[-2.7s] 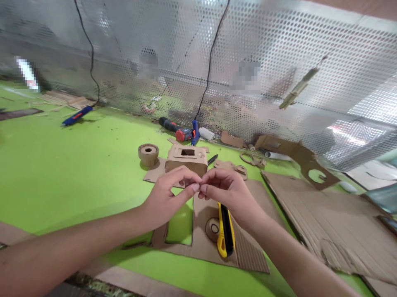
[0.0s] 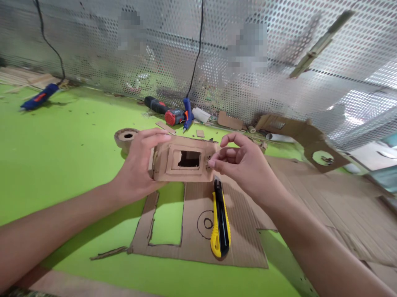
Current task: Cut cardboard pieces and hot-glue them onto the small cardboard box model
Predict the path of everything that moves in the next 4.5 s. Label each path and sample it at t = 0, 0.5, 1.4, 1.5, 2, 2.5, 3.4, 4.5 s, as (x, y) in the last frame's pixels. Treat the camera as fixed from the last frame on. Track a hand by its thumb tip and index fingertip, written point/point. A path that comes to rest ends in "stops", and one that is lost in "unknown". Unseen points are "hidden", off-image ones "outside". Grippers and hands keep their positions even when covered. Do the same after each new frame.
left hand: (179, 176)/(173, 138) (179, 174)/(173, 138) (176, 173)/(164, 132) stops
right hand: (207, 162)/(222, 149) (207, 161)/(222, 152) (209, 172)/(210, 151) (208, 175)/(208, 152) (206, 174)/(203, 155) (206, 173)/(202, 156) stops

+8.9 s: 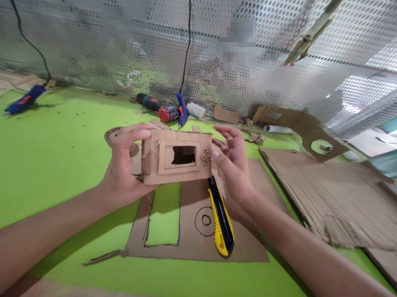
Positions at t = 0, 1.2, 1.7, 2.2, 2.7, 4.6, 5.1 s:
small cardboard box model: (178, 157) (179, 161) (178, 164) stops
left hand: (172, 183)/(151, 130) (173, 186)/(145, 141) (174, 188)/(141, 148) (175, 189)/(140, 151) (172, 186)/(141, 148) unknown
right hand: (212, 151)/(218, 132) (201, 160)/(207, 132) (205, 159)/(208, 132) (205, 158)/(206, 131) (205, 162)/(208, 132) (206, 170)/(208, 134) (205, 171)/(207, 133)

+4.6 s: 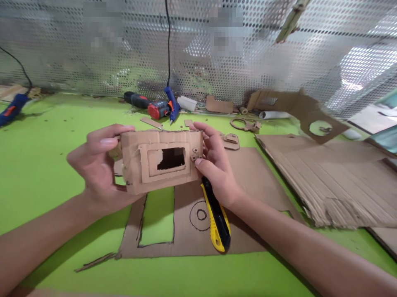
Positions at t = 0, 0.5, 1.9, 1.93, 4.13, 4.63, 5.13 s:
right hand: (196, 163)/(194, 126) (194, 165)/(193, 125) (195, 168)/(193, 126) (195, 167)/(193, 125) (193, 172)/(190, 122) stops

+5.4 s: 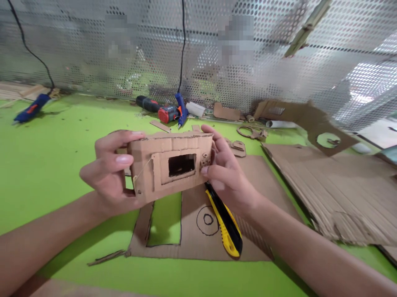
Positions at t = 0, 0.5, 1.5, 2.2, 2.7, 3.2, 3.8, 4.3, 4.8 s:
left hand: (173, 190)/(134, 170) (171, 187)/(133, 172) (175, 189)/(133, 168) (172, 186)/(129, 166) (175, 190)/(129, 161) (166, 186)/(120, 155) (167, 184)/(125, 155) (170, 186)/(127, 160) (164, 180)/(123, 157)
right hand: (201, 172)/(202, 127) (202, 171)/(202, 128) (201, 168)/(201, 127) (201, 165)/(202, 128) (204, 168)/(201, 129) (209, 164)/(201, 129) (205, 162)/(200, 130) (200, 158)/(198, 131) (203, 154)/(198, 131)

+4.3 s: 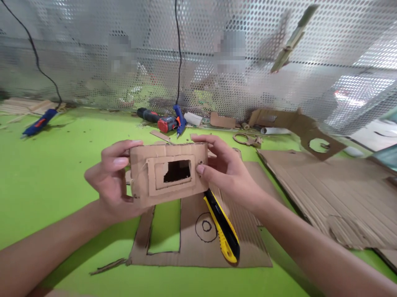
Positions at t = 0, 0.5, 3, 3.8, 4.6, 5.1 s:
small cardboard box model: (170, 173) (171, 172) (174, 169) (200, 163) (199, 184) (198, 179)
left hand: (169, 193)/(130, 170) (163, 188)/(127, 168) (169, 190)/(165, 191) (181, 175)/(190, 179) (187, 199)/(192, 185) (188, 197)/(188, 168)
right hand: (196, 167)/(193, 142) (199, 162)/(194, 142) (201, 159)/(200, 164) (244, 155)/(234, 152) (226, 166)/(224, 166) (232, 161)/(226, 164)

